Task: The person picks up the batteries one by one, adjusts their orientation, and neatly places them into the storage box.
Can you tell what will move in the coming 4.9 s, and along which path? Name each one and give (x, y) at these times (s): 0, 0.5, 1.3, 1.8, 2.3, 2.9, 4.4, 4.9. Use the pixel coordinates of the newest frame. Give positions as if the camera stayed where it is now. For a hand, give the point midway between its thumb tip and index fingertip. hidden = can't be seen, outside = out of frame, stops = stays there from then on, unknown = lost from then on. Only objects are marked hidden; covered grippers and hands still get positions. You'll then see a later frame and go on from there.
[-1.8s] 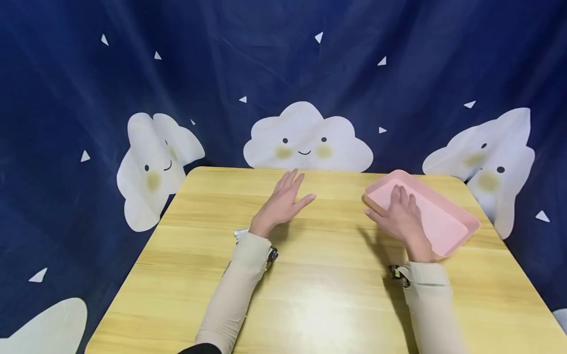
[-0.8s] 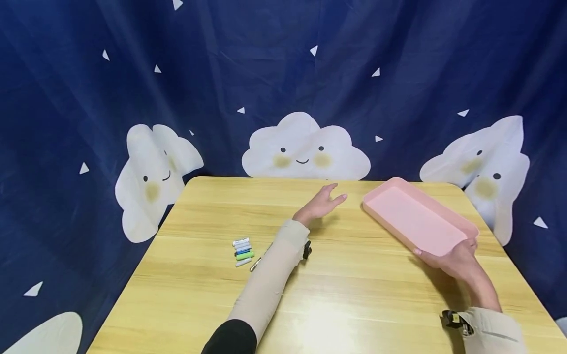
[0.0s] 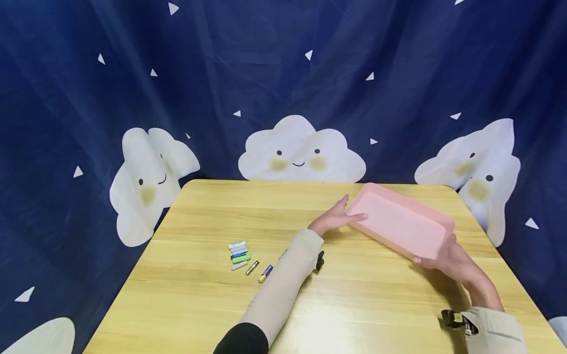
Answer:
pink plastic storage tray: (400, 221) (395, 222) (373, 218) (358, 217) (344, 216) (328, 219) (318, 222) (316, 221)
left hand: (356, 204) (355, 213) (344, 218) (322, 216) (308, 219) (294, 224) (284, 229) (281, 222)
right hand: (421, 244) (418, 244) (399, 237) (387, 231) (376, 228) (361, 228) (352, 229) (351, 229)

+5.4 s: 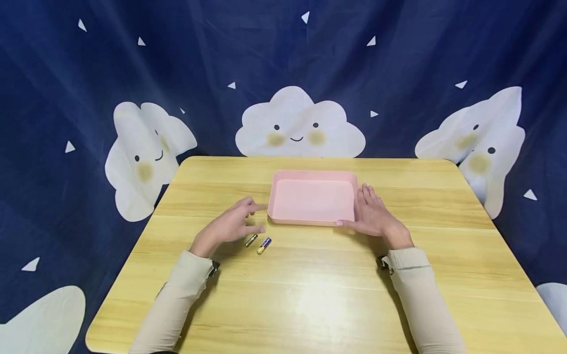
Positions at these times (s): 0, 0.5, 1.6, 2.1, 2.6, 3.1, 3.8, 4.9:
blue and yellow battery: (264, 246) (264, 246) (268, 242) (270, 217) (275, 198) (278, 192) (277, 198) (276, 200)
left hand: (264, 220) (262, 250) (266, 249) (270, 221) (274, 200) (277, 194) (277, 200) (275, 201)

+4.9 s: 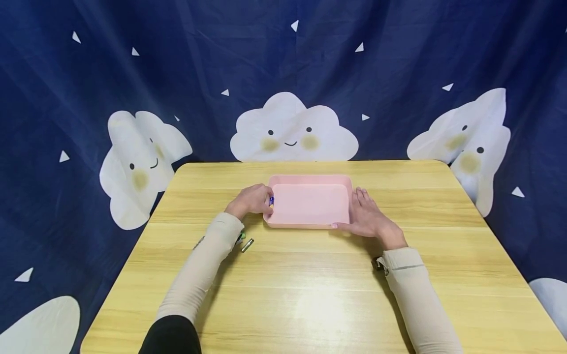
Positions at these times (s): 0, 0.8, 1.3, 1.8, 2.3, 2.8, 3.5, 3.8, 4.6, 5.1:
thin black and gold battery: (247, 245) (247, 245) (247, 245) (247, 245) (247, 245) (249, 244) (255, 226) (259, 217) (272, 199) (275, 200)
left hand: (270, 205) (263, 198) (250, 219) (245, 241) (245, 245) (247, 248) (254, 229) (258, 218) (271, 201) (274, 201)

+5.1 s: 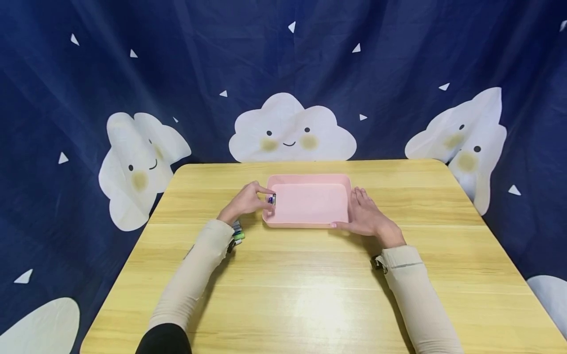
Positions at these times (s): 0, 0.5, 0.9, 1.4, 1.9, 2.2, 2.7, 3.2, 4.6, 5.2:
left hand: (273, 201) (272, 205) (273, 205) (273, 206) (273, 205) (272, 198) (260, 193) (245, 198) (226, 225) (222, 224)

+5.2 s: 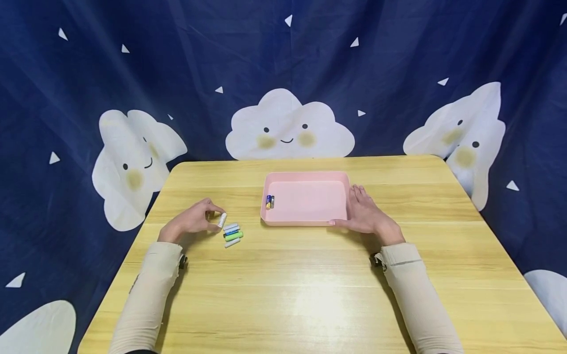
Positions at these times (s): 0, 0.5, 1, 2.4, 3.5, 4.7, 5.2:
white battery: (222, 220) (224, 210) (238, 196) (270, 193) (275, 200) stops
left hand: (220, 223) (222, 213) (237, 199) (270, 195) (273, 203) stops

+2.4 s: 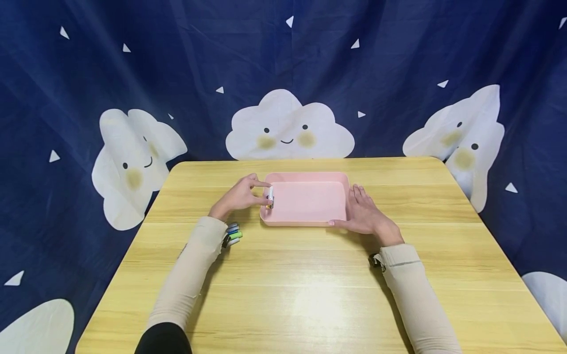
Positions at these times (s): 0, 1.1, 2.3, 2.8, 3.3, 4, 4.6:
white battery: (270, 193) (275, 201) stops
left hand: (270, 195) (273, 203) (273, 205) (274, 205) (272, 200) (235, 195) (229, 220)

